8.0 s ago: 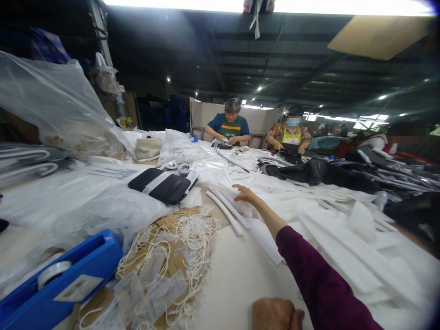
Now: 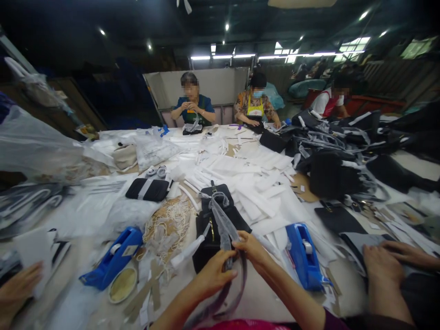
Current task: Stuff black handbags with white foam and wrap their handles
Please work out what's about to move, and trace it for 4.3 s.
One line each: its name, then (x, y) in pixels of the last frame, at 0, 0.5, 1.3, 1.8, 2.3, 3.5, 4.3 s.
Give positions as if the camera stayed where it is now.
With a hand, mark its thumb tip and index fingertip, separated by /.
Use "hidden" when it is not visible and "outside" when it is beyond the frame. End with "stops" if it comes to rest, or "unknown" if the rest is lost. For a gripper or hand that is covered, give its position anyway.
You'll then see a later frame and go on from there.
black handbag with wrapped straps: (219, 234) (220, 234) (217, 236) (217, 229) hidden (216, 219) (210, 236)
white foam sheet: hidden hidden hidden hidden hidden (243, 168) (207, 218)
left hand: (238, 277)/(240, 258) (195, 249)/(194, 235) (177, 201)/(175, 194) (183, 209)/(181, 201) unknown
right hand: (231, 244)/(232, 236) (285, 240)/(283, 239) (287, 224)/(288, 227) (277, 222)/(278, 231) (234, 174)/(233, 167) (230, 170)/(229, 167) (229, 223)/(217, 214)

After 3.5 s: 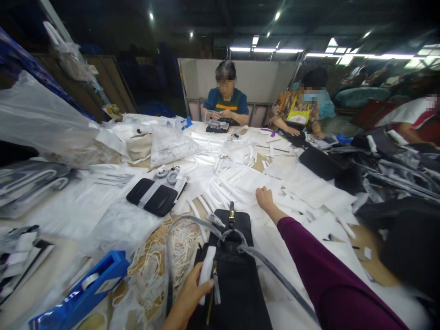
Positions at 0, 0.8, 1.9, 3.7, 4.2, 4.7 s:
black handbag with wrapped straps: (232, 284) outside outside (224, 313) (223, 315) (220, 315)
white foam sheet: (278, 197) (223, 297) (227, 293) (228, 285) (228, 287) (228, 258)
black handbag with metal clasp: hidden hidden (325, 284) (309, 269) stops
left hand: (214, 280)/(211, 266) outside outside (196, 274)/(195, 275) (201, 280)/(199, 272) unknown
right hand: (259, 195)/(258, 190) outside/(242, 314) (215, 320)/(210, 299) (270, 226)/(268, 206) outside outside/(302, 318)

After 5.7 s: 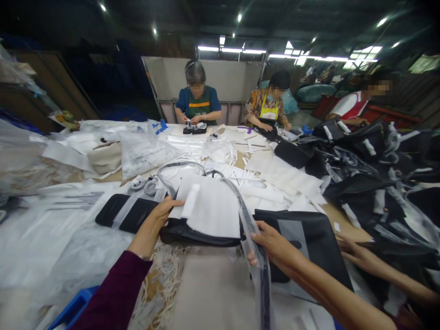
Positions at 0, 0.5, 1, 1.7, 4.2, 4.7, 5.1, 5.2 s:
black handbag with wrapped straps: (203, 227) (208, 202) (209, 209) stops
white foam sheet: (212, 207) (218, 185) (221, 193) (221, 193) hidden hidden hidden hidden
black handbag with metal clasp: (301, 252) (301, 252) (301, 252) (297, 256) outside outside outside outside
left hand: (185, 208)/(184, 201) (202, 185)/(201, 186) unknown
right hand: (248, 234)/(250, 227) (236, 187)/(234, 174) (255, 177)/(257, 169) (290, 294)/(275, 267) unknown

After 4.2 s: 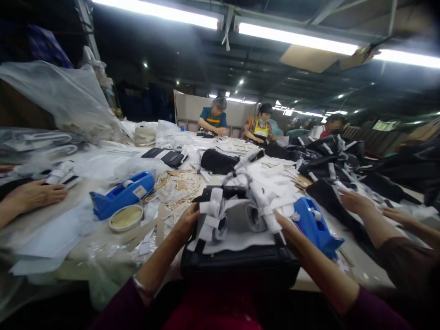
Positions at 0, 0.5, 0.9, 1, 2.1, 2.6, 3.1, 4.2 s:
black handbag with metal clasp: (239, 240) (233, 242) (228, 236) (228, 237) (225, 224) (227, 215) stops

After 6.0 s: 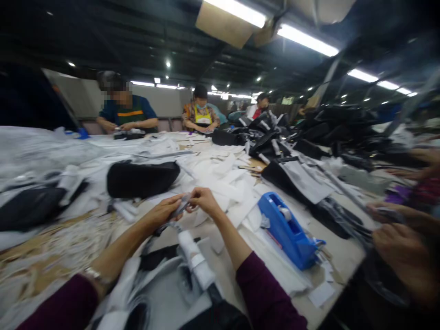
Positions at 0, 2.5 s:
black handbag with metal clasp: (168, 293) (167, 321)
right hand: (185, 202)/(191, 201) (330, 273)/(335, 284)

